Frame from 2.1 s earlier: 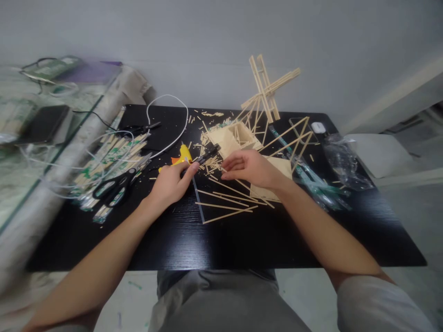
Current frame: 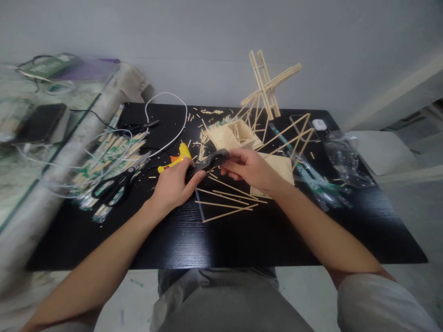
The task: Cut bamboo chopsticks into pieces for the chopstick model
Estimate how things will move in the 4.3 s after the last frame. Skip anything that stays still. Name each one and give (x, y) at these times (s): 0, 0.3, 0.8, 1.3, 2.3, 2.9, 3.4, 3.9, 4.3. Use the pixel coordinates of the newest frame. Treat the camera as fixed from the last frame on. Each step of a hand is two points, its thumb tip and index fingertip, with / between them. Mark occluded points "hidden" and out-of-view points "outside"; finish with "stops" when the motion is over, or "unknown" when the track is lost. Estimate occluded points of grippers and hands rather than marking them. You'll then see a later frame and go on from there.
dark metal cutting pliers: (211, 160) (210, 161) (201, 152) (201, 151) (206, 154) stops
bamboo chopstick being shortened: hidden hidden (225, 165) (219, 182) hidden hidden hidden hidden hidden
bunch of cut bamboo sticks: (230, 198) (230, 198) (230, 198) (230, 198) (230, 198) (230, 198) (230, 198) (230, 198) (221, 200)
left hand: (202, 171)/(194, 170) (203, 171)/(195, 171) (193, 161)/(189, 180) (193, 160)/(188, 179) (197, 164)/(189, 179) stops
right hand: (216, 163)/(220, 166) (215, 163)/(220, 166) (217, 163)/(214, 160) (216, 182)/(214, 180) (223, 193)/(220, 197) (221, 190)/(220, 195) (234, 172)/(232, 173) (237, 181)/(239, 180) (228, 216)/(225, 191)

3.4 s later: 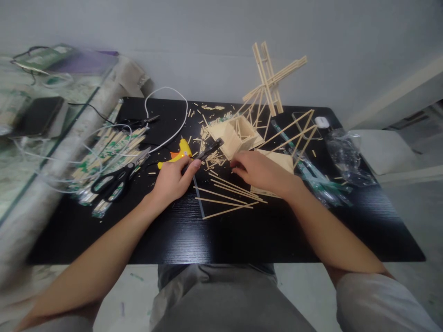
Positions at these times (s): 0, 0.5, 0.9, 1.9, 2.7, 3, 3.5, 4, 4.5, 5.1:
dark metal cutting pliers: (208, 151) (209, 151) (208, 152) (211, 155) (202, 171) (204, 155) (206, 157) stops
bunch of cut bamboo sticks: (231, 195) (231, 195) (222, 197) (221, 199) (220, 200) (225, 180) (255, 151) (247, 161) (244, 166) (241, 173)
left hand: (198, 161)/(190, 174) (198, 161)/(190, 174) (198, 161)/(190, 174) (202, 163)/(190, 175) (195, 179)/(195, 175) (197, 167)/(191, 171) stops
right hand: (235, 169)/(233, 170) (238, 178)/(240, 176) (228, 212)/(226, 188) (238, 202)/(228, 199) (243, 202)/(232, 204) (231, 196)/(242, 196) (231, 146)/(245, 176) (227, 149)/(236, 175) (248, 145)/(252, 174) (224, 154)/(242, 181)

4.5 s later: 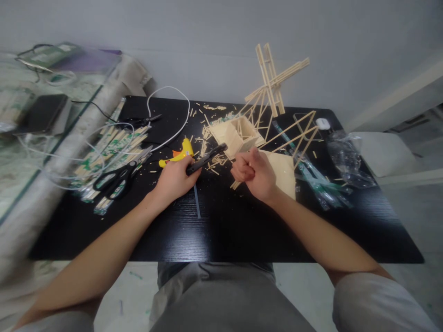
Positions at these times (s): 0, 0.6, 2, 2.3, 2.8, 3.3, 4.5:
dark metal cutting pliers: (208, 157) (208, 157) (207, 157) (204, 155) (173, 199) (159, 206) (162, 207)
bunch of cut bamboo sticks: (246, 165) (243, 172) (214, 184) (216, 182) (228, 189) stops
left hand: (199, 169)/(192, 173) (199, 168)/(192, 173) (200, 167)/(193, 173) (200, 165)/(190, 171) (174, 209)/(164, 191) (154, 205)/(150, 191) (112, 185)/(104, 181)
right hand: (250, 145)/(253, 173) (226, 154)/(243, 180) (223, 187)/(219, 185) (218, 191)/(218, 180) (237, 192)/(235, 191) (225, 202)/(224, 206) (229, 200)/(229, 207)

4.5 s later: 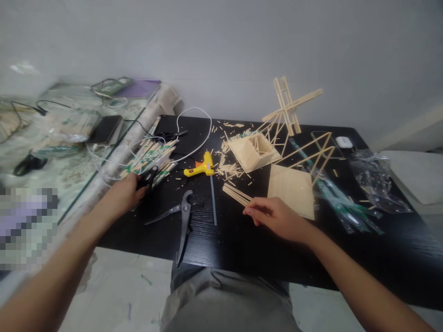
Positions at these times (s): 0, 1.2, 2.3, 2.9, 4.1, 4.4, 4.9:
black-handled scissors: (150, 176) (146, 168) (238, 120) (237, 114) (248, 137) (247, 128) (244, 128)
green-printed clear chopstick wrapper: hidden (151, 174) (239, 162) stops
wrapped pair of chopsticks: (159, 179) (151, 192) stops
left hand: (145, 187)/(140, 183) (156, 187)/(140, 183) (243, 160)/(225, 146) (250, 162)/(234, 153) (252, 173)/(235, 156) (251, 168)/(232, 151) (247, 163)/(229, 149)
right hand: (245, 209)/(245, 217) (232, 195)/(232, 201) (237, 166)/(236, 175) (242, 169)/(242, 171) (245, 170)/(248, 175) stops

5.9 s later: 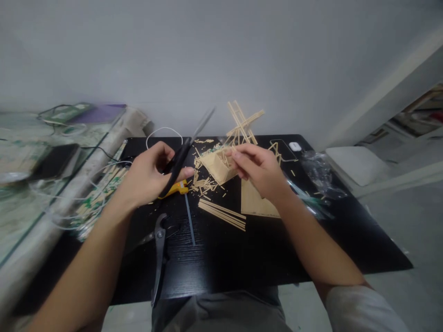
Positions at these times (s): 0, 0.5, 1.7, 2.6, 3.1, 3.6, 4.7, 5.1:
black-handled scissors: (186, 149) (199, 162) (201, 162) (200, 162) (170, 174) hidden (115, 206) (115, 206)
green-printed clear chopstick wrapper: (230, 154) (245, 159) (251, 177) (251, 179) (248, 184) (220, 167) (228, 184) (218, 185)
left hand: (193, 173)/(173, 164) (192, 178)/(180, 173) (196, 181)/(179, 177) (188, 177)/(180, 173) (160, 186)/(154, 186) unknown
right hand: (231, 152)/(226, 156) (236, 145)/(235, 149) (238, 145)/(234, 146) (237, 146)/(234, 146) (230, 155)/(227, 149) (219, 170)/(210, 158) (216, 175)/(219, 167) (214, 173)/(218, 165)

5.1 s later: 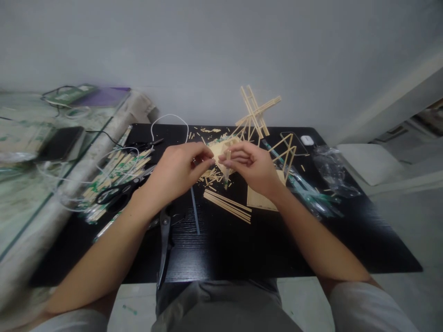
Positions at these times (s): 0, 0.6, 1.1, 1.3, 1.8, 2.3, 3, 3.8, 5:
green-printed clear chopstick wrapper: (226, 175) (221, 176) (215, 168) (215, 161) (274, 199) (304, 188) hidden hidden hidden
whole bamboo chopstick: hidden hidden hidden (209, 152) (175, 139) (207, 175) (222, 213) (210, 216) (220, 212)
whole bamboo chopstick: hidden hidden hidden (211, 153) (181, 143) (213, 158) (240, 174) (266, 196) (276, 213)
left hand: (214, 161)/(212, 161) (214, 160)/(212, 162) (219, 160)/(216, 161) (210, 150)/(208, 152) (144, 102)/(135, 107) (198, 148)/(194, 152) (196, 206)/(195, 205) (182, 210)/(180, 212) (168, 256)/(157, 213)
right hand: (223, 162)/(227, 154) (218, 167)/(223, 160) (214, 171)/(212, 164) (216, 171)/(214, 154) (274, 202)/(274, 213) (294, 188)/(296, 181) (265, 201)/(265, 198) (278, 191)/(280, 192) (257, 187)/(252, 178)

